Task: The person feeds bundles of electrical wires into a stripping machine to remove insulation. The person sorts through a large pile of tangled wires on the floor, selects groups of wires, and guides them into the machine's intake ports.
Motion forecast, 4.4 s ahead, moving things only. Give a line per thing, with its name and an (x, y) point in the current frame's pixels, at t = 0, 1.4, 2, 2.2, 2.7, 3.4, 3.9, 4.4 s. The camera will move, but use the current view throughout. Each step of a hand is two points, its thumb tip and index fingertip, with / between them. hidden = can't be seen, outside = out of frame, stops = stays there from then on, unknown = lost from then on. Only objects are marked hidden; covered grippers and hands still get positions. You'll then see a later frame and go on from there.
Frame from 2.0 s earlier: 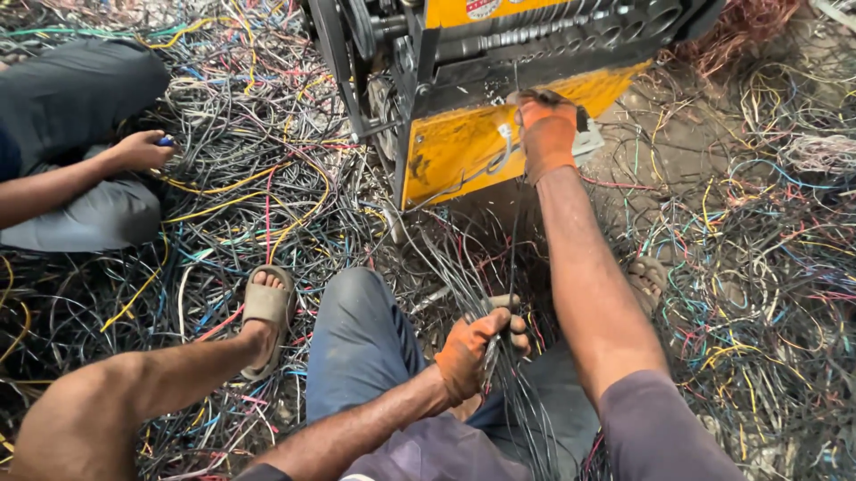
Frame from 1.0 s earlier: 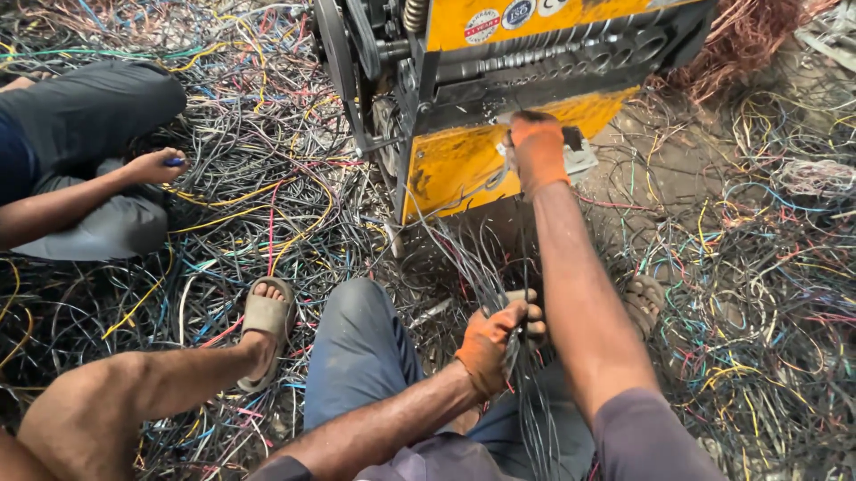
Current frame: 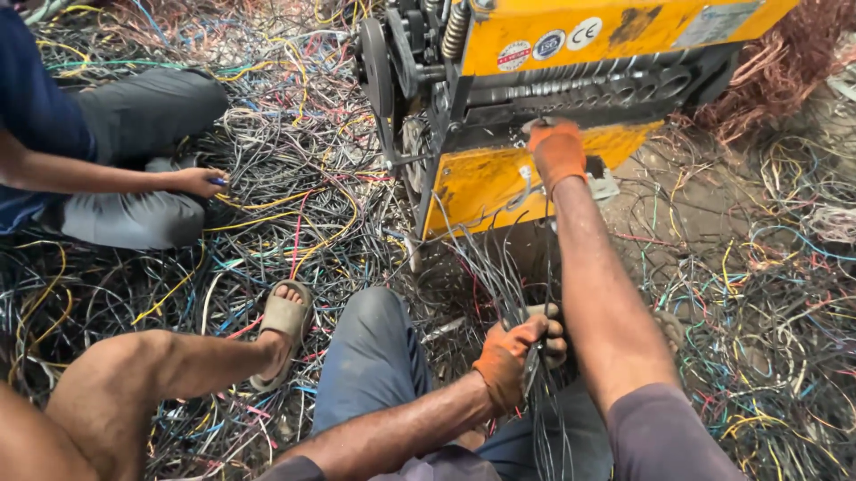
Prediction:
single dark wire: hidden hidden hidden hidden (531, 286) (546, 248) (561, 241) (562, 240)
left hand: (543, 318)/(550, 309) (542, 314)/(553, 301) (537, 319)/(550, 311) (541, 326)/(545, 328) (530, 322)/(538, 311) (529, 320)/(539, 311) (552, 319)/(558, 309) (559, 303)/(566, 296)
right hand: (537, 120)/(541, 128) (551, 155)/(549, 149) (516, 235)/(534, 235) (504, 249)/(518, 244) (538, 242)/(535, 241) (548, 145)/(555, 143) (557, 120)/(567, 121) (553, 121)/(566, 122)

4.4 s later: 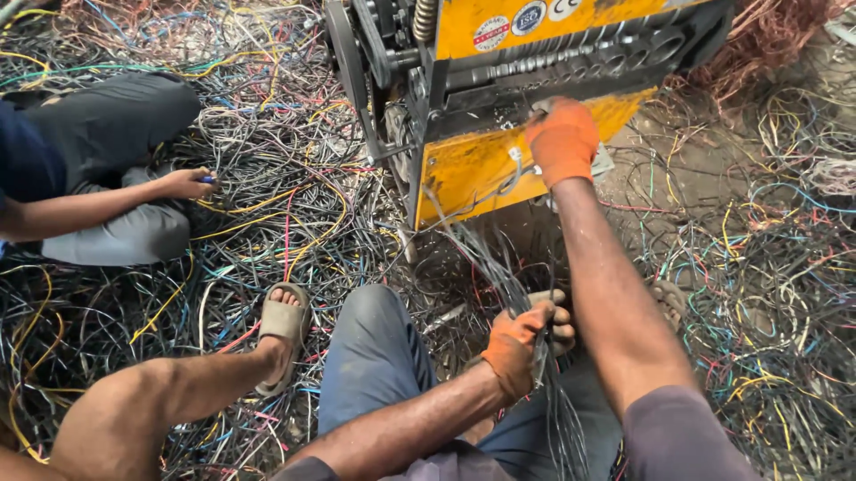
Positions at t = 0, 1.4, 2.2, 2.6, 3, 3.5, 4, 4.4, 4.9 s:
bundle of dark grey wires: (532, 325) (516, 331) (519, 322) (521, 322) (521, 326) (527, 326) (526, 316) (521, 324) (516, 334)
single dark wire: hidden hidden (508, 250) (526, 236) (544, 244) (559, 229) (552, 243) (550, 238) hidden
left hand: (552, 303)/(558, 295) (532, 316)/(546, 303) (540, 315)/(547, 321) (541, 309)/(552, 306) (542, 311)/(550, 295) (548, 309)/(555, 291) (543, 300)/(551, 283) (542, 308)/(554, 291) (534, 327)/(550, 313)
right hand: (535, 112)/(548, 111) (550, 215)/(542, 199) (494, 214)/(503, 203) (524, 195)/(521, 187) (540, 149)/(535, 138) (551, 119)/(544, 111) (537, 138)/(534, 137) (547, 176)/(545, 171) (509, 231)/(505, 235)

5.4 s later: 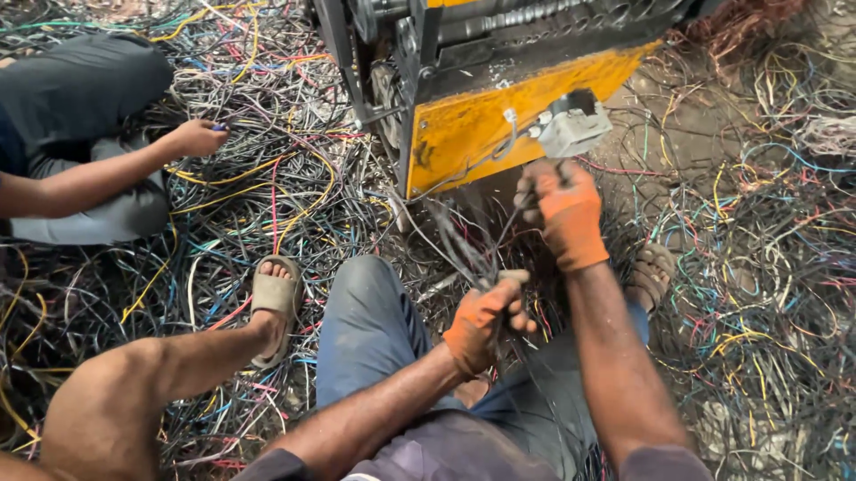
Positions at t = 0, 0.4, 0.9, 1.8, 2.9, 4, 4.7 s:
bundle of dark grey wires: (492, 297) (494, 297) (486, 295) (491, 289) (492, 287) (497, 285) (490, 244)
single dark wire: (514, 220) (512, 220) (513, 187) (509, 170) hidden hidden hidden
single dark wire: hidden hidden hidden hidden (494, 211) (513, 194) (506, 165)
left hand: (515, 275)/(521, 282) (507, 273)/(520, 269) (499, 275)/(512, 261) (503, 266)/(515, 252) (504, 258)/(514, 253) (514, 265)/(519, 251) (497, 216)/(505, 206)
right hand: (538, 165)/(533, 173) (524, 149)/(511, 152) (519, 98)/(507, 101) (505, 73)/(506, 81) (489, 180)/(482, 181) (527, 78)/(519, 79) (514, 82)/(508, 83)

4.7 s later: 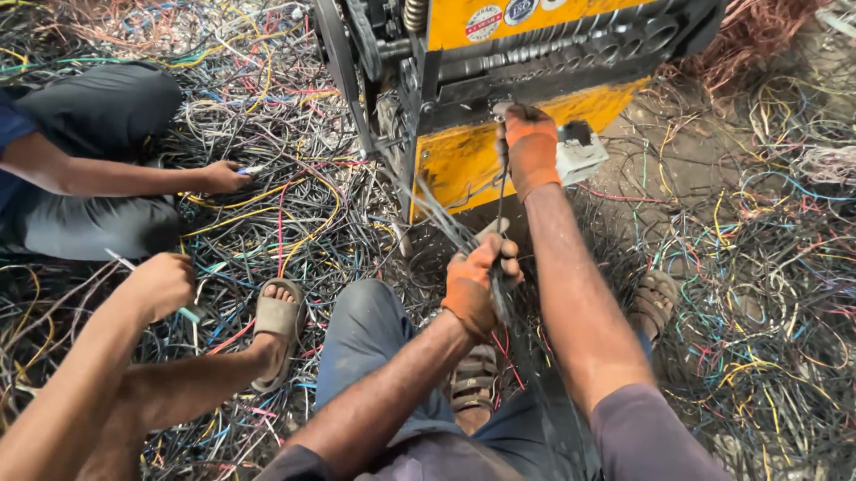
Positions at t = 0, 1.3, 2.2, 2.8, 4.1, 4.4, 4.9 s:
bundle of dark grey wires: (487, 265) (488, 306) stops
single dark wire: hidden (504, 242) (523, 229) (529, 216) (533, 223) hidden hidden
left hand: (494, 238)/(502, 227) (505, 285)/(515, 280) (513, 283)/(522, 269) (522, 286)/(529, 267) (510, 282)/(525, 267) (511, 289)/(524, 273) (514, 282)/(523, 272)
right hand: (508, 109)/(503, 110) (493, 174)/(489, 165) (508, 152)/(507, 136) (528, 115)/(525, 113) (526, 152)/(520, 148) (512, 169)/(515, 164) (495, 183)/(490, 190)

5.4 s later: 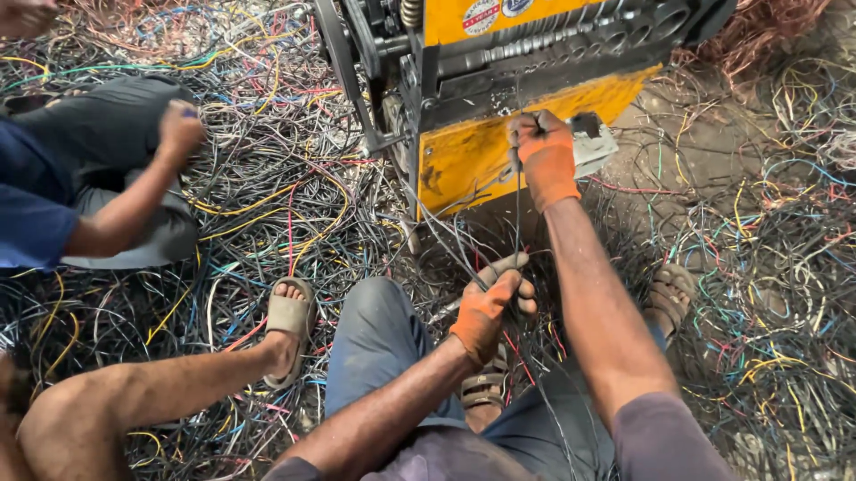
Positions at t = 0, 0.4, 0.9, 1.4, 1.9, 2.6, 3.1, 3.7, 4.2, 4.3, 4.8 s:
bundle of dark grey wires: (495, 297) (502, 296) (502, 284) (496, 291) (502, 287) (493, 285) (476, 296) (485, 308) (497, 305) (499, 306) (507, 293)
single dark wire: (518, 214) (535, 204) (537, 210) (532, 214) hidden hidden hidden hidden hidden hidden hidden
single dark wire: hidden hidden hidden hidden hidden (516, 199) (510, 218) (519, 216) (526, 213) (529, 214) (543, 200)
left hand: (515, 275)/(524, 259) (523, 273)/(532, 258) (524, 260)/(534, 247) (516, 266)/(529, 254) (517, 276)/(521, 287) (508, 264)/(516, 260) (490, 273)/(499, 269) (503, 283)/(512, 275) (516, 283)/(526, 272) (518, 283)/(527, 273) (529, 269)/(536, 260)
right hand: (544, 109)/(520, 122) (535, 98)/(528, 107) (521, 113)/(505, 116) (529, 148)/(518, 140) (478, 198)/(498, 193) (527, 162)/(525, 159) (525, 169)/(526, 169) (529, 130)/(526, 137) (522, 121)/(523, 117) (523, 121)/(523, 117) (537, 98)/(543, 101)

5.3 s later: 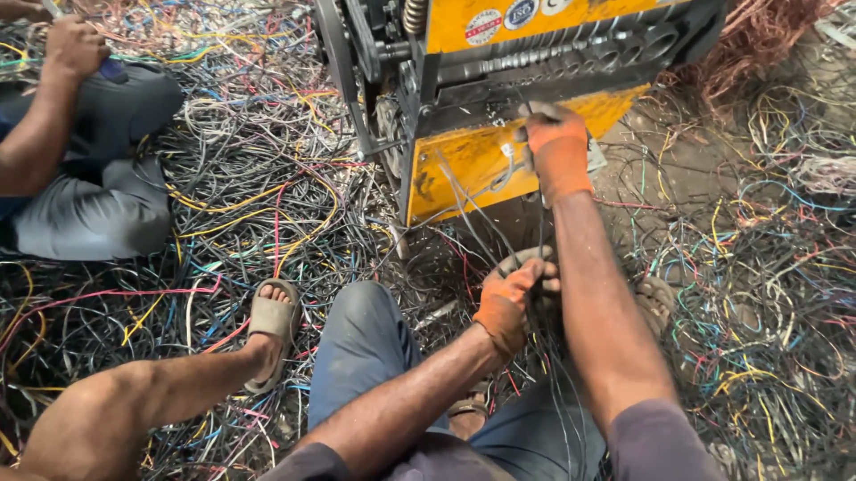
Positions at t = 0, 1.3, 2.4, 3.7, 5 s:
bundle of dark grey wires: (516, 283) (496, 285) (503, 286) (505, 274) (531, 275)
left hand: (538, 261)/(544, 255) (519, 265)/(534, 256) (528, 268)/(539, 256) (524, 250)/(535, 245) (534, 264)/(549, 256)
right hand: (530, 117)/(524, 106) (528, 151)/(517, 144) (523, 119)/(531, 117) (521, 158)/(517, 159) (514, 135)/(509, 141)

